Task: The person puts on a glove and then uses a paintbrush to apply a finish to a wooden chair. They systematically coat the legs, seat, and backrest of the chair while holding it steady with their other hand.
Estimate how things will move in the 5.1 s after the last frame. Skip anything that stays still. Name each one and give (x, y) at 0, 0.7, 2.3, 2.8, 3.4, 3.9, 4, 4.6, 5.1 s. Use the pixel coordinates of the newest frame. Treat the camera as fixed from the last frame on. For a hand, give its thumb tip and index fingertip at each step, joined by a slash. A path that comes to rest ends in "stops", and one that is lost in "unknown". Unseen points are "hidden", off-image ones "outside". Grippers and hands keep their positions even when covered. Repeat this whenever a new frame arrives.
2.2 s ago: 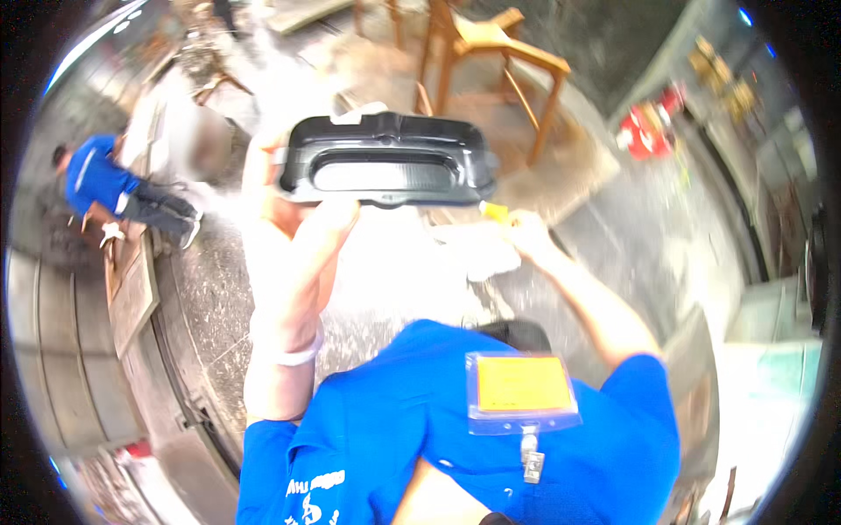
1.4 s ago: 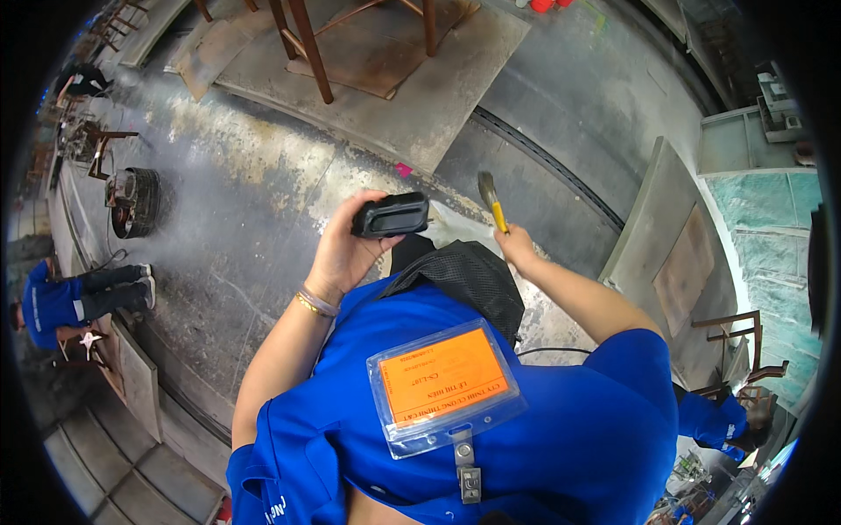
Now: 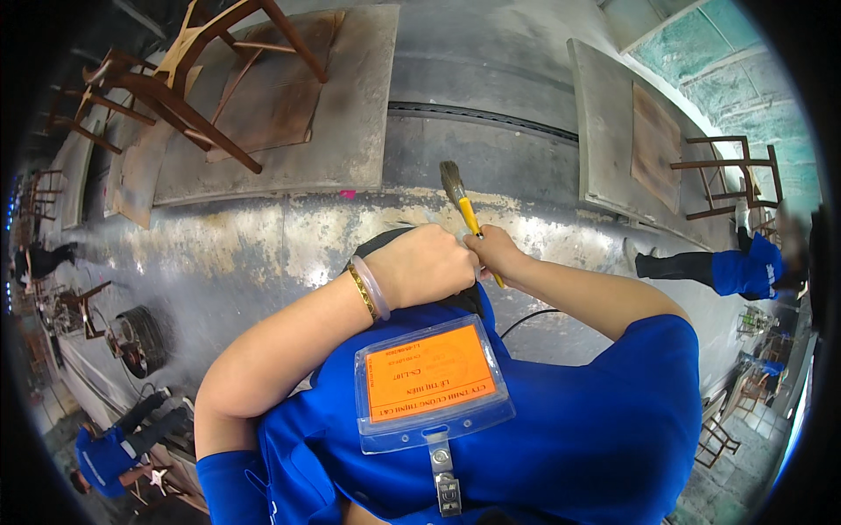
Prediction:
black plastic cover: hidden hidden (444, 289) (431, 285) (433, 299) (400, 307) (381, 301) stops
yellow-handled paintbrush: (464, 206) (475, 221) (484, 214) (470, 197) (454, 200) (452, 202) (455, 193) (450, 176) (441, 214)
translucent white glove: hidden hidden (462, 233) (450, 219) (433, 223) (432, 226) (428, 226) (418, 205) (412, 221)
left hand: (454, 283)/(449, 276) (443, 279)/(449, 275) (426, 278)/(432, 258) (421, 283)/(409, 261) (420, 302)/(406, 279) (370, 280)/(358, 260) (362, 270)/(361, 260) (347, 263)/(350, 259) (383, 262)/(382, 248)
right hand: (462, 238)/(467, 246) (467, 251)/(473, 257) (473, 277)/(501, 219) (472, 266)/(489, 204) (468, 270)/(480, 205) (456, 271)/(470, 214) (450, 265)/(465, 210) (443, 233)/(464, 192) (413, 258)/(428, 238)

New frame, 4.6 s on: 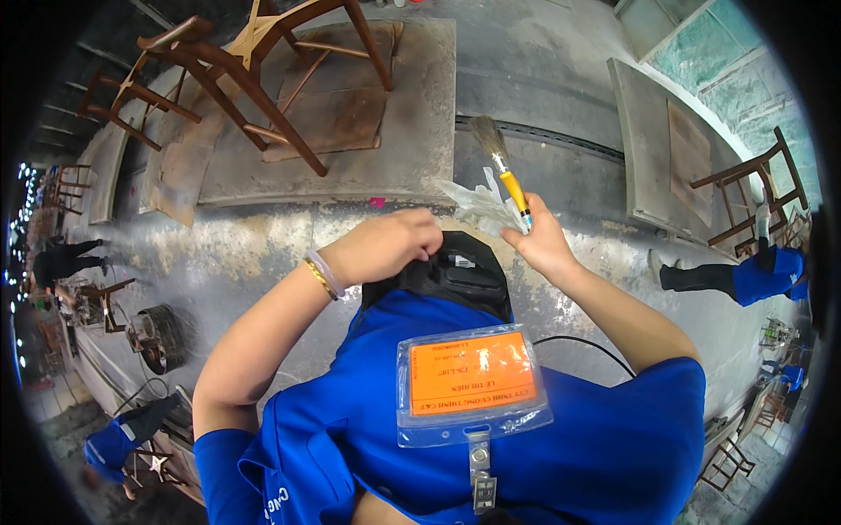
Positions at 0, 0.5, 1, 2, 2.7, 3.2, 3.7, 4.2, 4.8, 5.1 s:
yellow-handled paintbrush: (509, 181) (500, 215) (480, 173) (462, 174) (451, 151) (430, 145) (502, 218) (496, 170) (494, 169) (506, 237)
translucent white glove: (480, 206) (475, 220) (446, 191) (425, 223) (395, 210) (385, 217) (457, 262) (446, 232) (449, 228) (460, 272)
left hand: (422, 253)/(426, 249) (457, 252)/(457, 240) (423, 248)/(422, 231) (382, 254)/(379, 251) (397, 286)/(423, 274) (396, 301)/(400, 285) (383, 284)/(373, 279) (404, 302)/(448, 294) (414, 280)/(418, 268) (389, 280)/(390, 274)
right hand: (503, 231)/(519, 197) (477, 252)/(486, 237) (456, 234)/(475, 198) (446, 249)/(451, 204) (425, 228)/(433, 184) (416, 235)/(419, 185) (483, 290)/(490, 245) (475, 259)/(484, 207) (467, 258)/(479, 205) (476, 303)/(491, 264)

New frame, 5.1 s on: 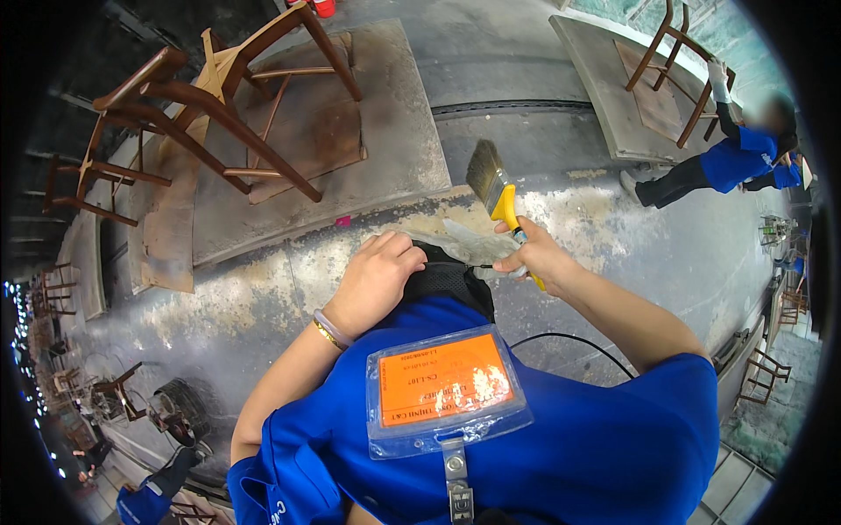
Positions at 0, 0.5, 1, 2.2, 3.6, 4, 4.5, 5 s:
yellow-handled paintbrush: (505, 203) (493, 152) (484, 168) (512, 145) (223, 238) (190, 261) (176, 281) (153, 234)
translucent white glove: (473, 245) (464, 207) (453, 205) (473, 178) (219, 294) (202, 319) (175, 245) (146, 207)
left hand: (417, 269)/(416, 263) (441, 258)/(455, 248) (462, 276)/(467, 258) (410, 211)/(406, 204) (208, 304)/(211, 292) (228, 331)/(217, 329) (203, 294)/(197, 286) (151, 253)/(152, 239)
right hand: (497, 267)/(498, 231) (485, 227)/(483, 184) (477, 223)/(477, 195) (496, 186)/(505, 170) (248, 284)/(226, 258) (217, 304)/(207, 274) (193, 306)/(185, 287) (162, 259)/(156, 241)

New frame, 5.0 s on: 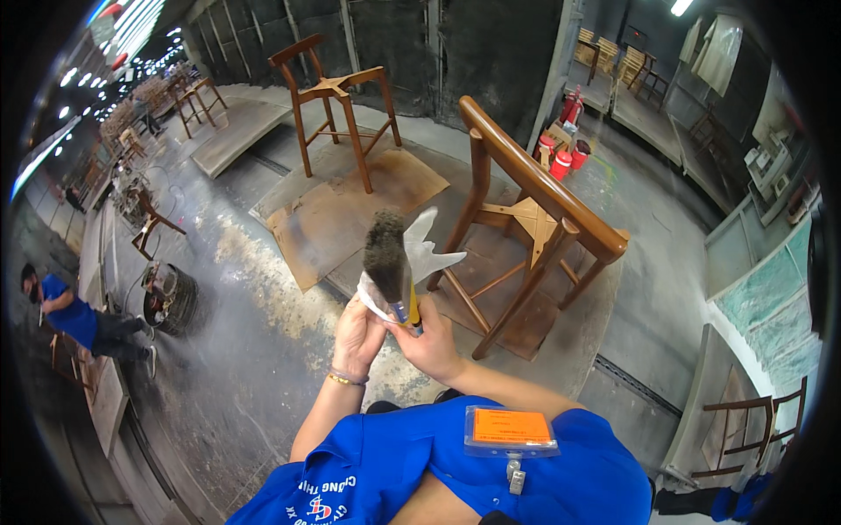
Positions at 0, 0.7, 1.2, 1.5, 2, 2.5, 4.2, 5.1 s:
yellow-handled paintbrush: (405, 295) (369, 244) (359, 224) (450, 199) (409, 182) (381, 224) (359, 222) (390, 241)
translucent white glove: (414, 260) (380, 208) (365, 208) (364, 216) (365, 224) (379, 211) (390, 220) (398, 208)
left hand: (370, 287)/(382, 278) (351, 219)/(370, 212) (335, 195)/(364, 190) (334, 179)/(383, 186) (358, 195)/(396, 202) (366, 193)/(395, 195) (394, 224)/(419, 217) (408, 170)/(440, 188)
right hand: (392, 321)/(403, 304) (355, 265)/(367, 254) (351, 237)/(364, 231) (417, 218)/(436, 220) (400, 206)/(417, 200) (360, 243)/(378, 237) (348, 241)/(362, 238) (377, 252)/(385, 251)

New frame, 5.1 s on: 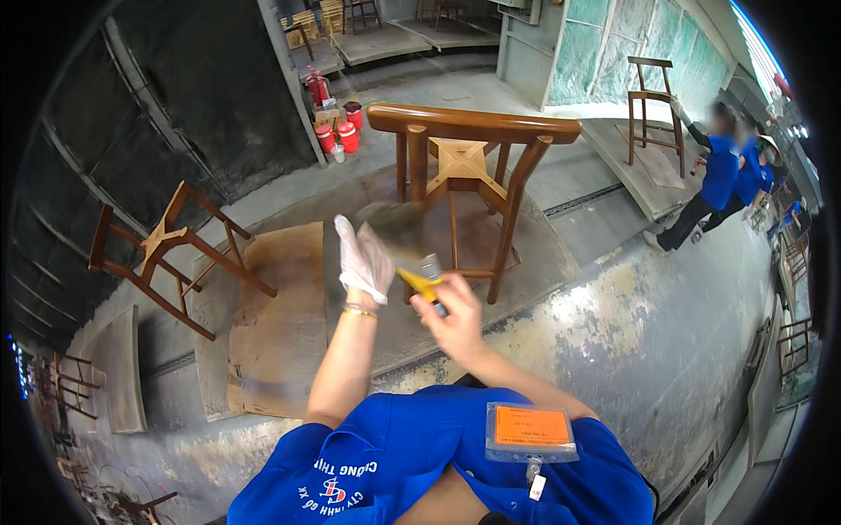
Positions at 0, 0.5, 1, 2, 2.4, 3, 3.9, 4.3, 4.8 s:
yellow-handled paintbrush: (415, 280) (617, 254) (628, 227) (551, 243) (537, 224) (488, 216) (409, 229) (394, 235) (383, 242)
translucent white glove: (364, 260) (396, 178) (390, 163) (468, 259) (502, 251) (472, 242) (418, 247) (406, 247) (392, 255)
wooden chair frame: (460, 171) (468, 172) (466, 149) (461, 180) stops
left hand: (340, 222)/(378, 211) (426, 160)/(419, 154) (394, 130)/(396, 142) (493, 232)/(465, 210) (553, 254)/(525, 202) (506, 222)/(510, 209) (443, 221)/(448, 228) (430, 223)/(437, 233) (412, 226)/(416, 242)
right hand: (417, 298)/(420, 291) (613, 263)/(614, 258) (646, 229)/(637, 220) (555, 241)/(557, 236) (530, 219)/(535, 215) (681, 150)/(686, 120) (688, 97)/(692, 89) (700, 98)/(701, 91) (719, 96)/(718, 90)

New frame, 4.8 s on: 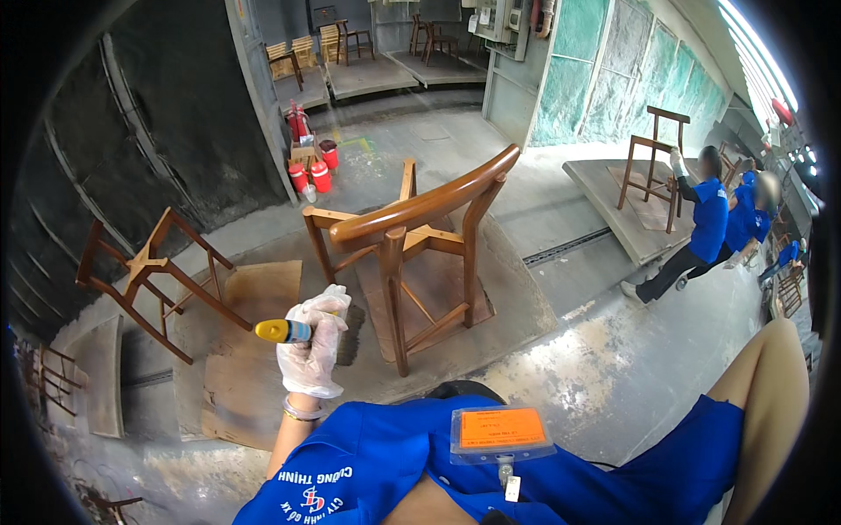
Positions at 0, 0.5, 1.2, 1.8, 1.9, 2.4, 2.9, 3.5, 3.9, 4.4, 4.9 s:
yellow-handled paintbrush: (305, 331) (294, 364) (296, 376) (390, 355) (396, 354) (421, 354) (521, 327) (553, 195) (566, 183) (508, 245) (493, 296)
translucent white glove: (313, 344) (294, 376) (292, 387) (382, 373) (386, 374) (395, 374) (475, 340) (351, 298) (325, 255) (280, 299) (339, 306)
left hand: (331, 317)/(339, 330) (294, 346)/(307, 360) (302, 359)/(307, 374) (417, 365)/(419, 368) (422, 365)/(429, 364) (435, 373)/(438, 363) (513, 332)/(510, 324) (356, 248)/(320, 241) (303, 207)/(308, 204) (293, 264)/(283, 254) (362, 285)/(345, 259)

